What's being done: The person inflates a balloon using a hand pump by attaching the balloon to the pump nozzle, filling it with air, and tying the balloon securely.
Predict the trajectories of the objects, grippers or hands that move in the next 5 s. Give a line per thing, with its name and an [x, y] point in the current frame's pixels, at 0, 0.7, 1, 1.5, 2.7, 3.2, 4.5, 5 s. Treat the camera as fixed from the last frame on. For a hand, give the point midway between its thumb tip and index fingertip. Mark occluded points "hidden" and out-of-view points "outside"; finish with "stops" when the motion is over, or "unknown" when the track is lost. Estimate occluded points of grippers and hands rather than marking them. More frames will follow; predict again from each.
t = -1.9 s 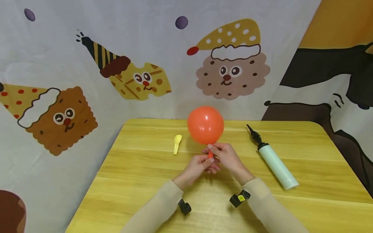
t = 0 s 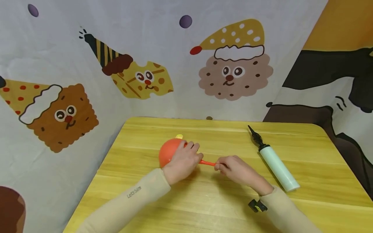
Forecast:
red inflated balloon: [172, 153] [175, 152] [178, 153] [168, 147] [165, 160] [189, 186] [202, 164] [202, 153]
left hand: [199, 162] [202, 163] [204, 170] [194, 157] [194, 143] [215, 162] [209, 143] [214, 151]
right hand: [217, 169] [208, 169] [208, 170] [228, 169] [235, 147] [242, 128] [215, 153] [215, 158]

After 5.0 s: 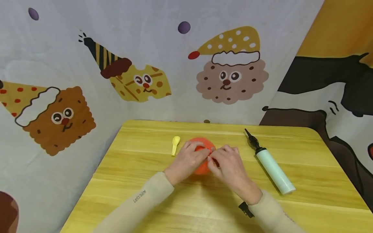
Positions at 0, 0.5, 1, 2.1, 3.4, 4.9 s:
red inflated balloon: [200, 155] [200, 161] [204, 184] [200, 188] [200, 188] [210, 184]
right hand: [212, 161] [213, 159] [211, 154] [211, 159] [216, 162] [223, 158]

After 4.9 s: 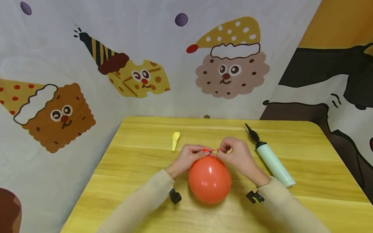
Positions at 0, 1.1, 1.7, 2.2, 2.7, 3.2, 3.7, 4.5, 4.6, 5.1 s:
red inflated balloon: [210, 180] [202, 189] [198, 192] [206, 184] [205, 179] [204, 173] [209, 163] [201, 151] [196, 147] [149, 125]
left hand: [212, 152] [211, 158] [213, 159] [216, 156] [211, 151] [209, 146] [201, 139] [193, 144] [187, 140] [146, 118]
right hand: [222, 154] [216, 159] [216, 163] [220, 159] [216, 158] [211, 152] [221, 158] [218, 150] [221, 149] [229, 151]

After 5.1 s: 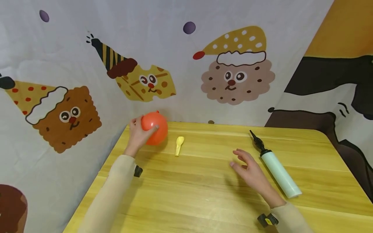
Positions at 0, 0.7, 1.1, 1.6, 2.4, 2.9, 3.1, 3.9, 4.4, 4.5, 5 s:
yellow balloon: [180, 144] [180, 144] [180, 144] [179, 144] [181, 147] [186, 149] [188, 150] [195, 149] stops
mint green hand pump: [277, 170] [277, 170] [277, 170] [277, 170] [276, 169] [275, 169] [274, 170] [262, 174] [244, 188] [243, 188] [236, 186]
left hand: [151, 121] [146, 132] [174, 143] [178, 150] [181, 146] [183, 146] [184, 149] [191, 148] [194, 145] stops
right hand: [234, 157] [236, 158] [241, 159] [248, 162] [276, 160] [276, 167] [276, 170] [260, 172] [242, 189] [240, 190] [234, 187]

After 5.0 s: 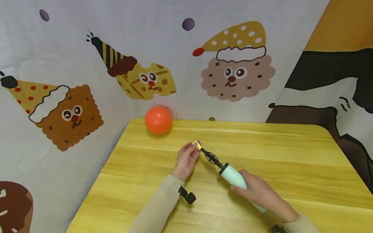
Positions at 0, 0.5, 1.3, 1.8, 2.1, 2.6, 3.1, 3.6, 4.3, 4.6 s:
yellow balloon: [198, 146] [196, 143] [197, 143] [195, 141] [196, 142] [195, 140] [193, 137] stops
mint green hand pump: [237, 181] [233, 180] [229, 178] [229, 177] [228, 178] [227, 178] [227, 177] [225, 177] stops
left hand: [195, 144] [195, 144] [203, 145] [203, 144] [205, 145] [202, 142] [204, 144] [200, 143] [200, 140] [197, 140]
right hand: [235, 183] [231, 180] [227, 179] [226, 178] [226, 178] [224, 178] [224, 178] [223, 176] stops

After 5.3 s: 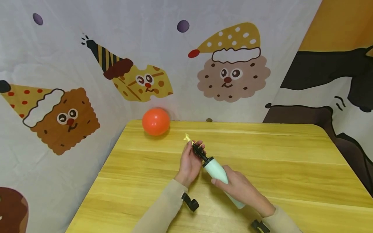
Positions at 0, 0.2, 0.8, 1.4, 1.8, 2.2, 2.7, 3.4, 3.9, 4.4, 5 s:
yellow balloon: [188, 138] [188, 139] [189, 137] [186, 139] [182, 141] [183, 139] [182, 141] [181, 142] [179, 139] [175, 126] [163, 118]
mint green hand pump: [219, 175] [219, 175] [220, 175] [218, 175] [217, 176] [216, 174] [214, 175] [214, 176] [214, 175] [211, 172] [215, 172]
left hand: [194, 141] [196, 143] [197, 140] [193, 141] [190, 142] [189, 141] [189, 140] [188, 142] [186, 140] [187, 136] [175, 126]

